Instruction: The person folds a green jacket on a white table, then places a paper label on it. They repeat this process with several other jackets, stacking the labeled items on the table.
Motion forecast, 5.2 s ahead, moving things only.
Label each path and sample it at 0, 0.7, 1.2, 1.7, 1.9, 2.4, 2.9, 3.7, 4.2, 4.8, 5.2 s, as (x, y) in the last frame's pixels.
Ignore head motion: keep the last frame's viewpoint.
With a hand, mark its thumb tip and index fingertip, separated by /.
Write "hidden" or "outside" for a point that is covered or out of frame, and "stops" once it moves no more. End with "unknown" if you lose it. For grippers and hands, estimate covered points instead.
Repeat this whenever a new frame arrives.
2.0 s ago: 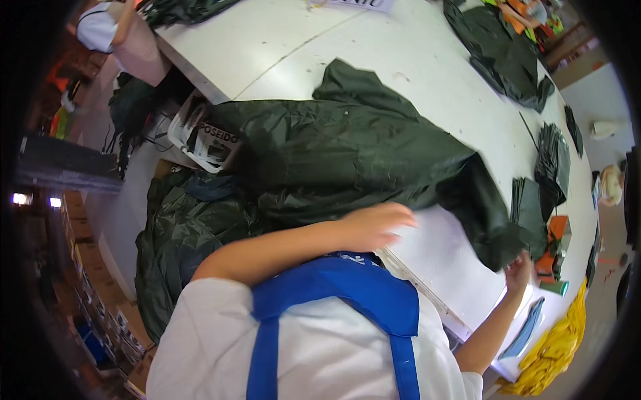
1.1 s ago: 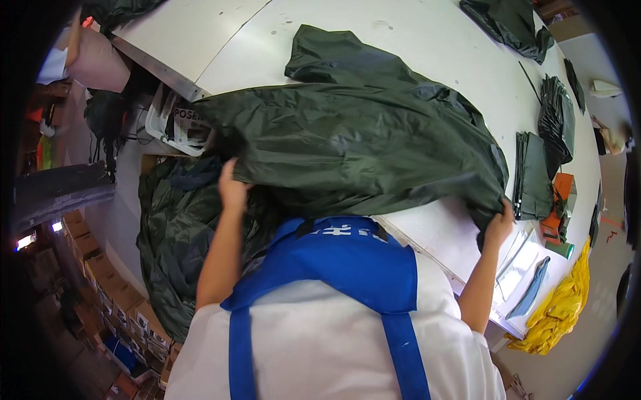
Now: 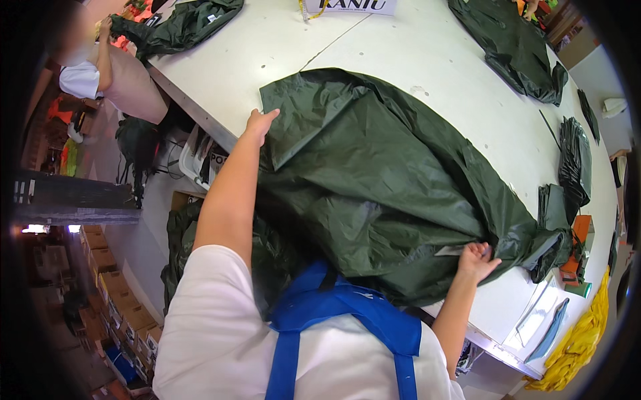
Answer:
dark green jacket: (386, 190) (358, 145) (335, 146) (412, 88) (481, 82) (448, 135) (462, 150) (456, 178) (437, 205) (489, 253) (480, 195)
left hand: (278, 111)/(259, 113) (223, 33)/(219, 34) (170, 26)/(170, 33) unknown
right hand: (501, 258)/(491, 247) (600, 299)/(595, 292) unknown

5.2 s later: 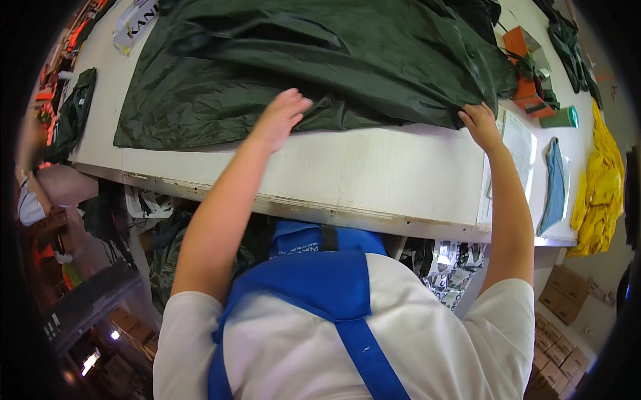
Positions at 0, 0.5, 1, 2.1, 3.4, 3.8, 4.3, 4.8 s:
dark green jacket: (316, 70) (301, 84) (312, 95) (270, 101) (240, 106) (232, 98) (300, 88) (281, 106)
left hand: (298, 97)/(293, 88) (307, 152)/(307, 117) (186, 61)/(195, 46) (185, 124)/(173, 110) (135, 175)/(132, 178) (128, 93)/(120, 92) (236, 132)/(232, 109) (243, 143)/(242, 118)
right hand: (462, 113)/(465, 113) (467, 108)/(476, 104) (395, 165)/(391, 150) (446, 107)/(456, 93) (414, 183)/(410, 170) (419, 49)/(424, 49) (470, 116)/(474, 119) (483, 172)/(489, 167)

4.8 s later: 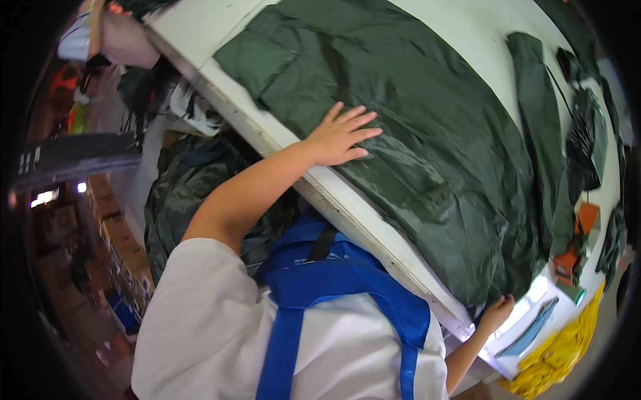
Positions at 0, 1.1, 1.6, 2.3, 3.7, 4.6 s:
dark green jacket: (411, 140) (338, 93) (369, 122) (402, 147) (437, 187) (410, 147)
left hand: (361, 150)/(376, 128) (214, 36)/(222, 31) (234, 50)/(229, 34) (381, 70)/(400, 56) (507, 181)/(496, 165) (372, 30)/(351, 8)
right hand: (502, 295)/(507, 294) (443, 261)/(447, 244) (420, 267)/(423, 242) (521, 201)/(536, 195) (511, 268)/(518, 260) (486, 198)/(502, 182)

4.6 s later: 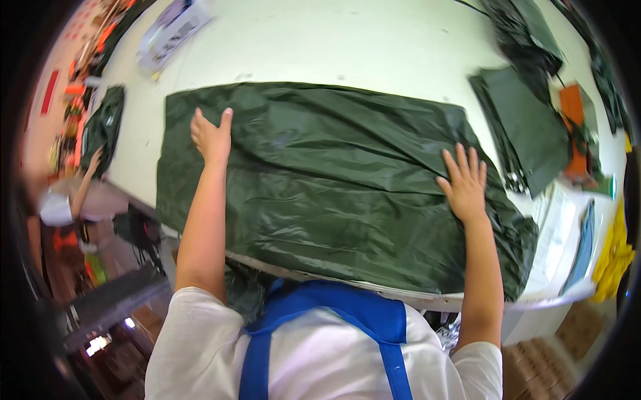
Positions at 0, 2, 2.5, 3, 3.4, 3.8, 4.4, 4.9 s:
dark green jacket: (335, 185) (328, 181) (317, 179) (287, 193) (306, 228) (354, 222) (363, 225) (320, 222)
left hand: (237, 112)/(211, 106) (217, 106)/(217, 98) (273, 133)/(272, 114) (228, 118)/(224, 110) (244, 255)/(237, 229) unknown
right hand: (442, 179)/(448, 151) (468, 143)/(487, 124) (447, 126)/(445, 105) (489, 157)/(491, 147) (438, 287)/(432, 278) (515, 234)/(515, 210) (518, 216)/(517, 209) (362, 242)/(375, 205)

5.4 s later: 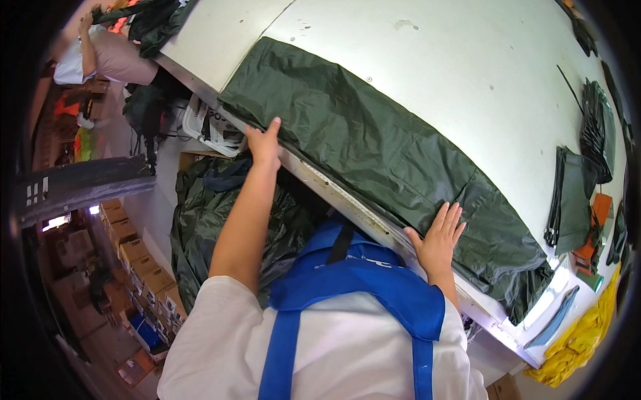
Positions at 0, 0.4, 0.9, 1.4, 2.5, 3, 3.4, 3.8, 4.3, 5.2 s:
dark green jacket: (386, 160) (399, 170) (508, 233) (509, 246) (483, 232) (483, 227) (474, 222) (476, 219) (466, 218) (514, 265)
left hand: (278, 118)/(257, 120) (239, 56)/(225, 34) (505, 291)/(529, 290) (441, 220)/(465, 196) (441, 145)/(443, 119) (441, 120)/(441, 104) (434, 224)/(454, 196) (449, 158)/(461, 132) (403, 154)/(387, 134) (467, 274)/(505, 260)
right hand: (409, 230)/(448, 205) (395, 236)/(434, 210) (384, 220)/(396, 201) (544, 264)/(556, 266) (531, 282)/(527, 288) (525, 288)/(528, 286) (514, 264)/(531, 259) unknown

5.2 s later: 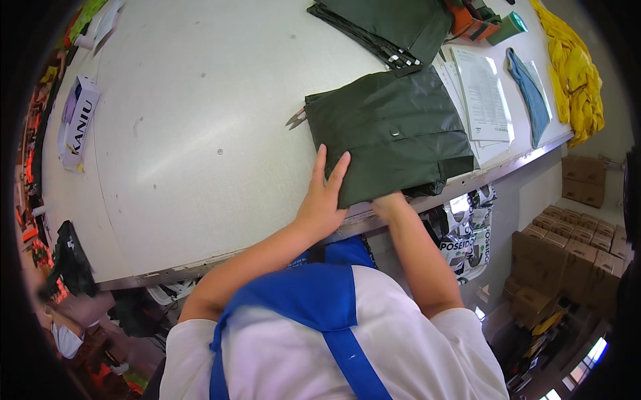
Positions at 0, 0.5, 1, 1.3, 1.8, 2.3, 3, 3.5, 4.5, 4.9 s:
dark green jacket: (386, 135) (368, 130) (281, 175) (267, 182) (264, 194) (258, 188) (250, 214) (295, 200) (195, 158) (195, 158)
stack of flat green pouches: (386, 28) (386, 28) (386, 28) (386, 28) (386, 28) (386, 28) (386, 28) (386, 28) (380, 12) (366, 31)
left hand: (346, 203)/(351, 155) (330, 187)/(331, 169) (266, 220)/(252, 189) (252, 228)/(244, 203) (254, 241)/(256, 217) (277, 224)/(277, 214) (209, 204)/(188, 184) (269, 157)/(277, 130) (174, 209)/(149, 194) (319, 142)/(302, 104)
right hand: (360, 168)/(354, 158) (439, 135)/(429, 139) (307, 240)/(308, 221) (349, 154)/(346, 148) (306, 210)/(316, 191) (305, 182)/(301, 157) (321, 225)/(288, 186) (371, 236)/(364, 200) (412, 35)/(430, 50) (386, 67)/(390, 67)

